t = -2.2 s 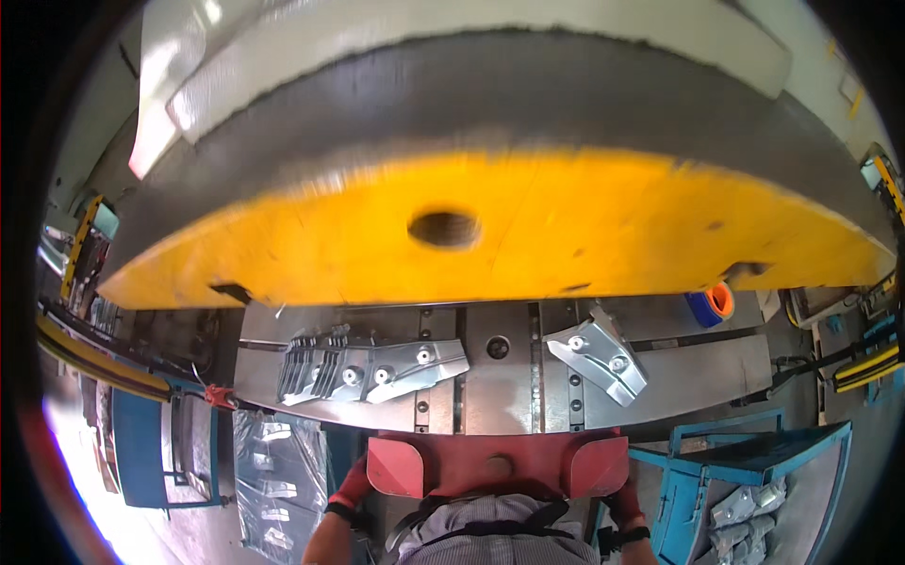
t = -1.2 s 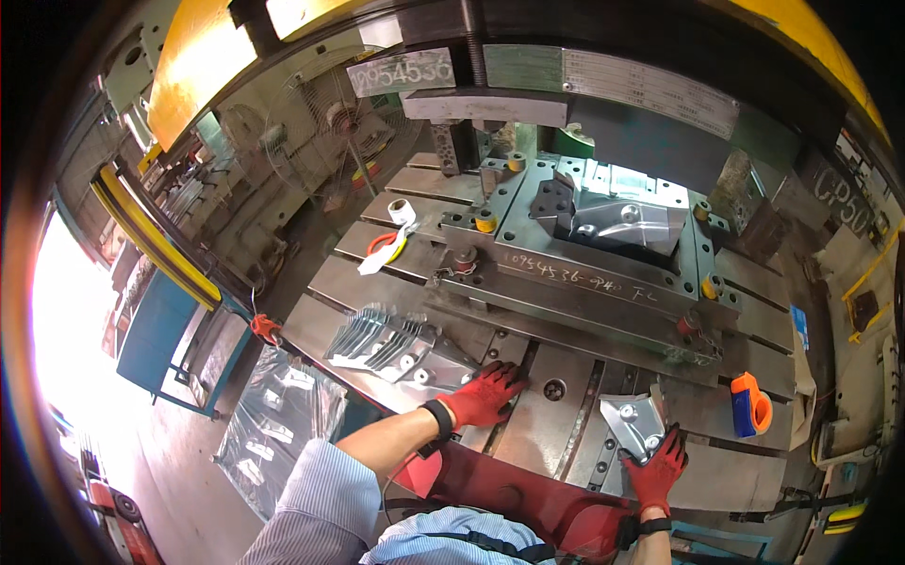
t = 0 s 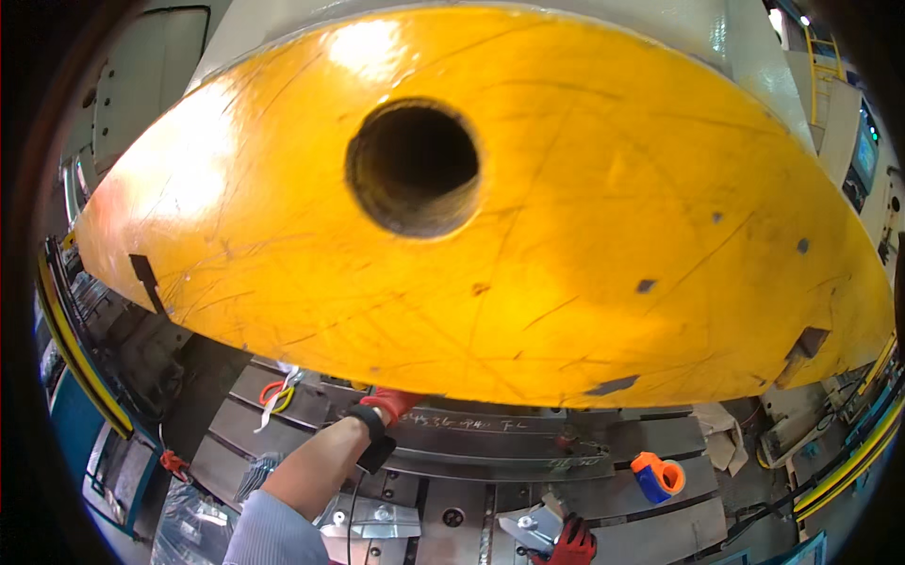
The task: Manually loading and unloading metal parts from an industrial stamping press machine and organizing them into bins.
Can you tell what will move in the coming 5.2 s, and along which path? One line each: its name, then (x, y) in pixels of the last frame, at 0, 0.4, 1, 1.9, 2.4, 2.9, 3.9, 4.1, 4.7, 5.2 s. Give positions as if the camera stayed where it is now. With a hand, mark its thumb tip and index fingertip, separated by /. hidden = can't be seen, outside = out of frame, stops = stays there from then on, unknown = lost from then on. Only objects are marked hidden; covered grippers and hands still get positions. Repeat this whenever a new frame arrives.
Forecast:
stamped metal bracket: hidden hidden (395, 523) (376, 522) (360, 518) (362, 524) (377, 529) stops
stamped metal bracket: (534, 527) (534, 527) (534, 527) (534, 527) (533, 528) (516, 462) (479, 375) (472, 371) (487, 363) (487, 363)
left hand: (441, 373)/(432, 358) (438, 370)/(430, 360) (363, 491)/(351, 485) (436, 541)/(433, 509) (425, 534)/(422, 504) (429, 553)/(431, 523) outside outside outside outside
right hand: (530, 552)/(573, 521) (529, 557)/(570, 519) (538, 556)/(577, 516) (544, 555)/(581, 513) (546, 555)/(581, 512) (537, 496)/(568, 439) (491, 361)/(492, 340) (486, 401)/(494, 358) outside outside

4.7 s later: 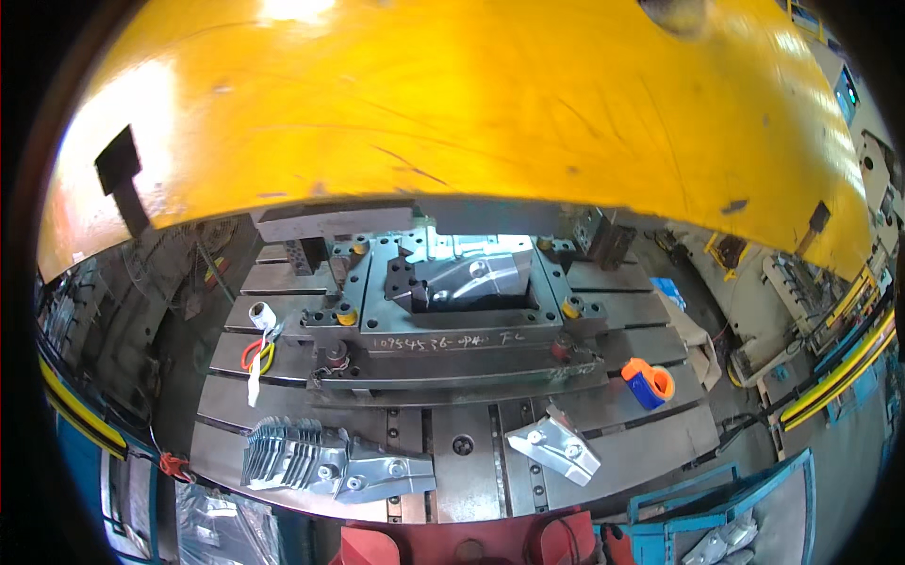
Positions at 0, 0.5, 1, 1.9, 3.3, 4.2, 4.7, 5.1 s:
stamped metal bracket: (477, 278) (477, 278) (477, 278) (477, 278) (448, 394) (425, 468) (376, 462) (373, 469)
stamped metal bracket: (554, 446) (554, 446) (554, 446) (554, 446) (554, 446) (554, 446) (551, 436) (527, 339)
left hand: (363, 526)/(365, 519) (342, 551)/(346, 544) (319, 543)/(334, 540) (319, 444)/(311, 428) (405, 378)/(393, 373) (498, 459)/(481, 431) (449, 475)/(445, 444) (448, 487)/(444, 456)
right hand: (601, 534)/(608, 518) (569, 544)/(573, 532) (567, 540)/(572, 527) (561, 474)/(592, 432) (547, 467)/(581, 417) (551, 464)/(583, 415) (553, 462)/(585, 413) (536, 381)/(558, 310)

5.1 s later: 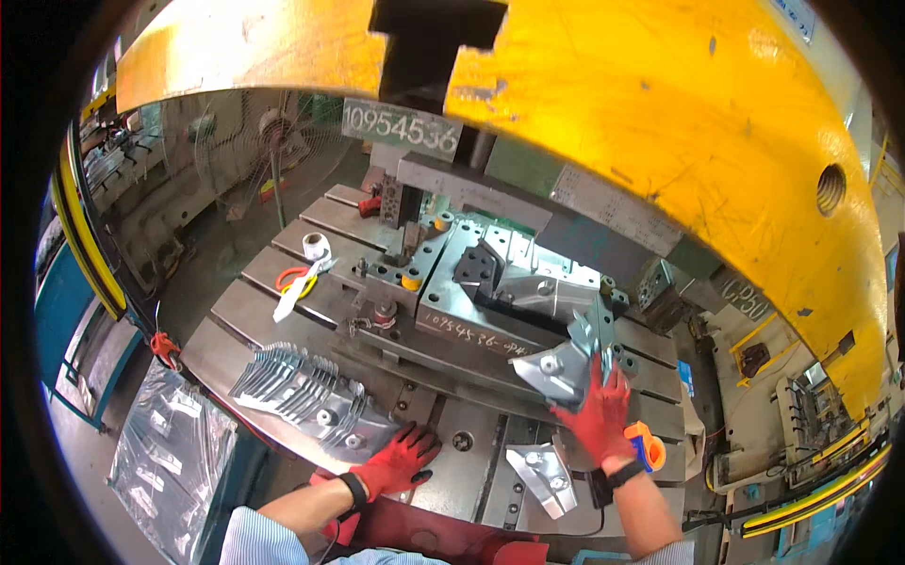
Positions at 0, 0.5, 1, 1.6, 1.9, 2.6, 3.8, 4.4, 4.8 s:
stamped metal bracket: (365, 434) (382, 444) stops
stamped metal bracket: (563, 369) (518, 298) (507, 297) (539, 293) (539, 293) hidden (543, 294) (554, 298) (418, 425)
left hand: (430, 477)/(439, 446) (315, 504)/(314, 488) (280, 516)/(280, 514) (324, 496)/(328, 490) (294, 504)/(298, 499) (281, 489)/(286, 484) (489, 293)/(469, 282) (504, 273)/(492, 266) (393, 386)/(379, 378)
right hand: (554, 409)/(599, 354) (529, 319)/(535, 272) (509, 318)/(525, 282) (569, 564)/(573, 559) outside outside/(513, 561) (515, 489)/(566, 459) stops

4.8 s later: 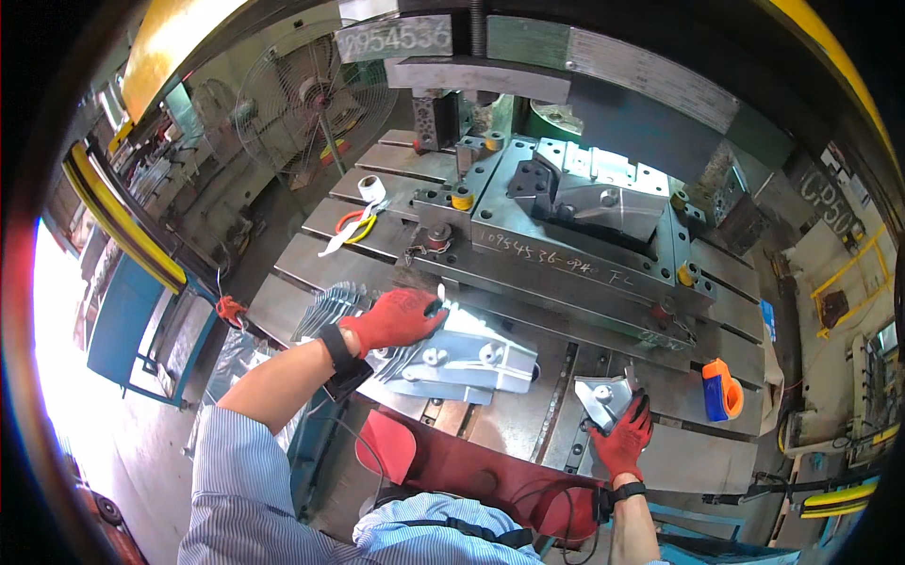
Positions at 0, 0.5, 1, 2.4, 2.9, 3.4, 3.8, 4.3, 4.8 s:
stamped metal bracket: (474, 353) (478, 389) (473, 386) (490, 390) stops
stamped metal bracket: (604, 400) (604, 400) (604, 400) (590, 218) (585, 208) (611, 210) (611, 210) (611, 210) hidden
left hand: (446, 312)/(434, 305) (493, 357)/(476, 340) (541, 408)/(540, 375) (346, 440)/(347, 429) (346, 442)/(342, 445) (282, 424)/(288, 417) (360, 434)/(367, 424) (350, 440)/(356, 422) (353, 429)/(361, 425)
right hand: (588, 431)/(641, 396) (591, 431)/(643, 397) (594, 431)/(643, 395) (598, 222)/(592, 185) (597, 232)/(598, 192) (642, 495)/(666, 485) (574, 523)/(582, 513) (581, 519)/(584, 507) (589, 519)/(588, 510)

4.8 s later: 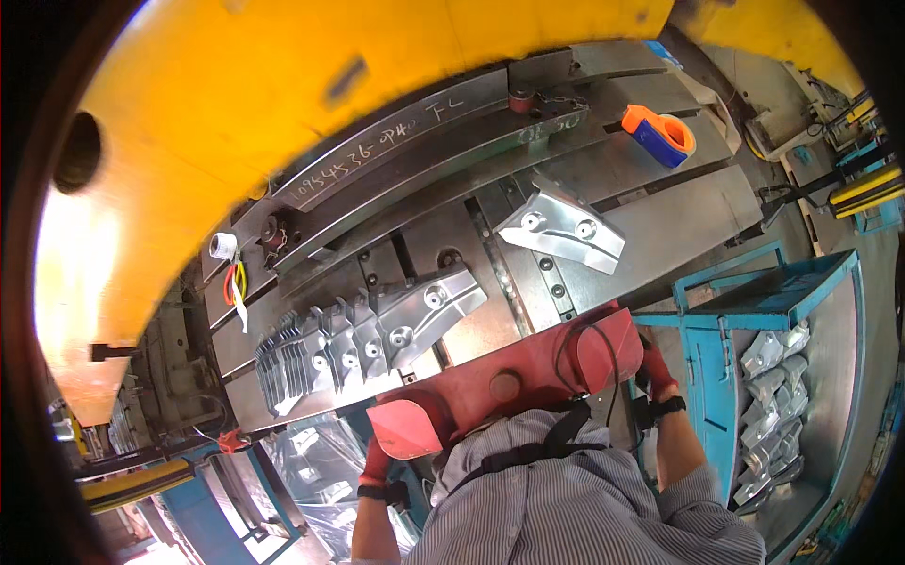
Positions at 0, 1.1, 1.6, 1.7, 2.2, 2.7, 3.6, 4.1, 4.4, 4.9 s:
stamped metal bracket: hidden (390, 67) (375, 73) (392, 116) (439, 313) (441, 307) (408, 312) (415, 316) (435, 311) (435, 311)
stamped metal bracket: (561, 229) (561, 229) (561, 229) (561, 229) (561, 229) (561, 229) (549, 224) (412, 91) (367, 77) (379, 87)
left hand: (386, 429)/(390, 419) (329, 93)/(306, 113) (295, 101)/(290, 112) (293, 140)/(290, 150) (399, 298)/(380, 302) (521, 280)/(489, 244) (480, 300)/(459, 267) (463, 352)/(445, 319) (397, 419)/(384, 399) (377, 465)/(378, 459)
right hand: (634, 341)/(627, 332) (556, 269)/(582, 201) (559, 263)/(584, 195) (561, 262)/(586, 193) (564, 264)/(586, 194) (565, 262)/(585, 193) (578, 256)/(593, 181) (476, 130)/(446, 45) (419, 92)/(372, 34) (402, 84)/(377, 63)

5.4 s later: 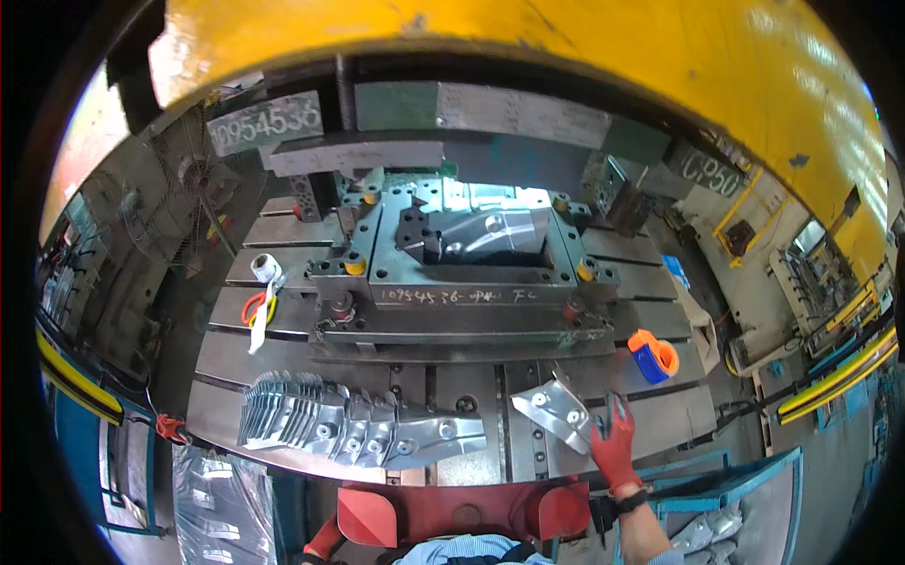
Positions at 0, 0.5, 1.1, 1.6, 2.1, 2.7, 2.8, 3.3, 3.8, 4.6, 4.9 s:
stamped metal bracket: (491, 233) (491, 233) (491, 233) (491, 233) (491, 233) (491, 236) (492, 235) (484, 329) (455, 434) stops
stamped metal bracket: (557, 412) (557, 412) (557, 412) (557, 412) (557, 412) (557, 412) (557, 412) (557, 412) (557, 412) (543, 310) (495, 239)
left hand: (350, 517)/(351, 505) (344, 518)/(345, 503) (332, 515)/(331, 499) (329, 506)/(332, 502) (352, 362)/(340, 347) (436, 228)/(415, 230) (434, 227)/(420, 228) (408, 320)/(402, 310) (419, 414)/(400, 409) (333, 511)/(319, 509) (339, 536)/(331, 541)
right hand: (593, 428)/(613, 397) (580, 511)/(573, 504) (572, 508)/(566, 500) (588, 510)/(589, 502) (551, 439)/(588, 399) (537, 434)/(575, 392) (538, 434)/(575, 392) (551, 433)/(594, 396) (556, 437)/(597, 400) (544, 350)/(582, 288) (510, 275)/(527, 208)

